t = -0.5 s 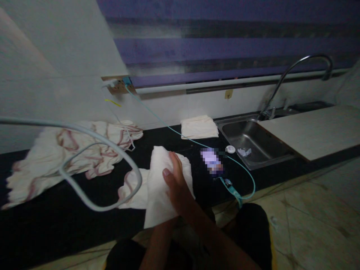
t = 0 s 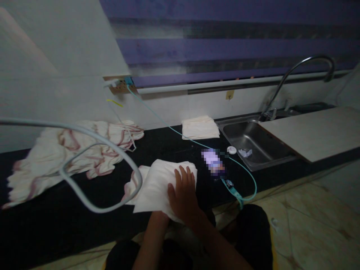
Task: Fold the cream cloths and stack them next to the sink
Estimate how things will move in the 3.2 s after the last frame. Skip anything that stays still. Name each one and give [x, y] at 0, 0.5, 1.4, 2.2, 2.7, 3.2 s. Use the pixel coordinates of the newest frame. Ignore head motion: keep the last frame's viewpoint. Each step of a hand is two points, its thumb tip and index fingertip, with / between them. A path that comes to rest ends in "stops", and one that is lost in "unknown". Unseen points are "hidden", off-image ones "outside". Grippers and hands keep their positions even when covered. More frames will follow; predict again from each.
cream cloth with pink trim: [163, 187] [164, 187] [162, 188] [172, 192] [178, 194] [181, 191]
right hand: [171, 185]/[174, 171] [169, 188]/[174, 173] [165, 192]/[171, 175] [153, 225]/[146, 210] [187, 215]/[179, 216] [175, 220]/[172, 210]

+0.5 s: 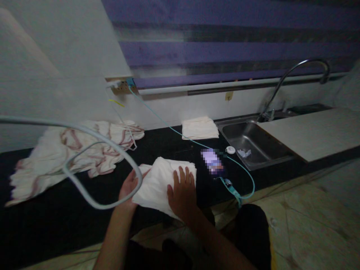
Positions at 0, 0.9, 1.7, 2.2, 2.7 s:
cream cloth with pink trim: [165, 186] [162, 186] [173, 190] [179, 192] [181, 189]
left hand: [137, 169]/[145, 170] [144, 174]/[142, 174] [158, 206]/[153, 208] [173, 229]/[178, 213] [158, 217]/[178, 199]
right hand: [169, 186]/[174, 172] [165, 190]/[172, 174] [154, 221]/[147, 207] [187, 212]/[180, 213] [176, 217]/[173, 207]

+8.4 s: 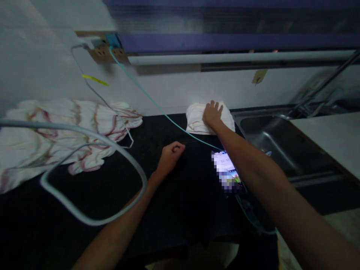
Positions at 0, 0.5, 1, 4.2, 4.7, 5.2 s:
cream cloth with pink trim: hidden hidden hidden [51, 146] [64, 155] [76, 152]
left hand: [184, 147]/[183, 152] [176, 144]/[175, 152] [174, 144]/[172, 148] [94, 131]/[92, 136] unknown
right hand: [202, 112]/[205, 105] [172, 142]/[169, 145] [172, 139]/[171, 144] [163, 153]/[165, 156] [154, 161]/[152, 134] [155, 160]/[157, 154]

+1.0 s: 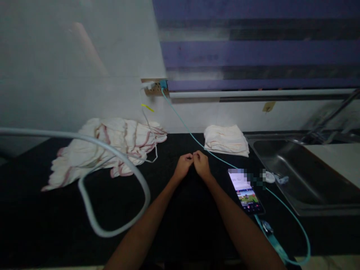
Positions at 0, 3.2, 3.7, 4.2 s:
cream cloth with pink trim: hidden [110, 152] [124, 158] [128, 158]
left hand: [197, 158]/[194, 162] [138, 143]/[134, 147] unknown
right hand: [195, 154]/[193, 158] [186, 166]/[186, 169] [179, 172]/[182, 149] [179, 171]/[181, 166]

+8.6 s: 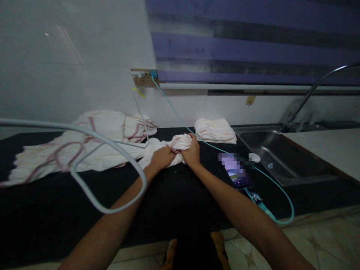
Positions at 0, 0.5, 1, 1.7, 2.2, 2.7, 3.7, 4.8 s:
cream cloth with pink trim: [143, 154] [170, 192] [173, 193] [159, 172] [154, 170] [154, 171] [155, 168] [158, 168]
left hand: [176, 153]/[174, 157] [196, 171]/[197, 176] [212, 177]/[206, 179] [182, 154]/[180, 158] unknown
right hand: [180, 146]/[187, 135] [185, 147]/[187, 147] [185, 145]/[186, 140] [183, 146]/[184, 136] [173, 149]/[175, 149] [160, 163]/[163, 163] [179, 157]/[177, 149] [185, 153]/[184, 149]

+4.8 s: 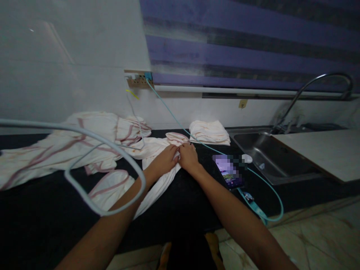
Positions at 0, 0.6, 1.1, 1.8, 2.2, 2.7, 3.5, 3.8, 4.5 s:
cream cloth with pink trim: [152, 171] [157, 171] [154, 168] [159, 181] [160, 180] [161, 178] [156, 164] stops
left hand: [179, 159]/[181, 153] [164, 167]/[170, 167] [173, 170]/[175, 170] [187, 206]/[201, 194] [185, 212]/[208, 190] [186, 195]/[179, 196] [189, 160]/[187, 161] [186, 160]/[183, 157] [174, 161]/[168, 154]
right hand: [180, 155]/[179, 151] [189, 154]/[187, 150] [176, 158]/[174, 154] [183, 155]/[183, 153] [185, 154]/[186, 150] [186, 150]/[189, 143] stops

